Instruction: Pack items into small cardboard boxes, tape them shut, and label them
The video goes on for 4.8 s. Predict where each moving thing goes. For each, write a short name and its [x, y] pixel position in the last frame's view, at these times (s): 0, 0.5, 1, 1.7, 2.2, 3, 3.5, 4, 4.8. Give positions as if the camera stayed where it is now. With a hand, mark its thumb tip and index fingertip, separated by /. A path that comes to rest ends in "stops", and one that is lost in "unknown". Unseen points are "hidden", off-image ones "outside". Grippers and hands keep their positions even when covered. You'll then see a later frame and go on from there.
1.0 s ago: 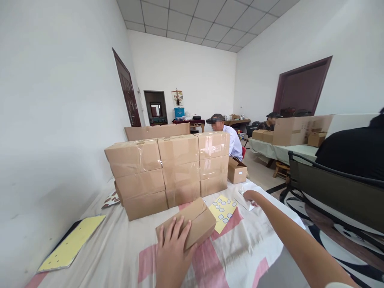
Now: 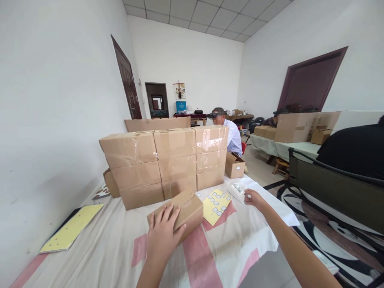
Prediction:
right hand: [242, 189]/[244, 193] [244, 191]/[243, 194] [246, 193]/[247, 199] [247, 193]/[251, 201] [246, 193]/[251, 194] [250, 191]/[256, 193] stops

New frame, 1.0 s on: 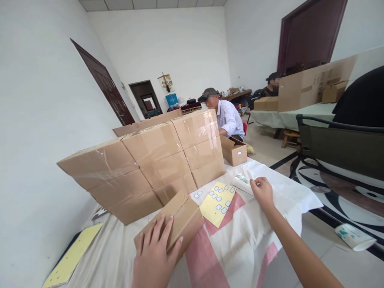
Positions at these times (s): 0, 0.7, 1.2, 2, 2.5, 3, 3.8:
right hand: [251, 180]/[254, 187] [253, 180]/[258, 188] [250, 181]/[257, 181] [255, 179]/[262, 179] stops

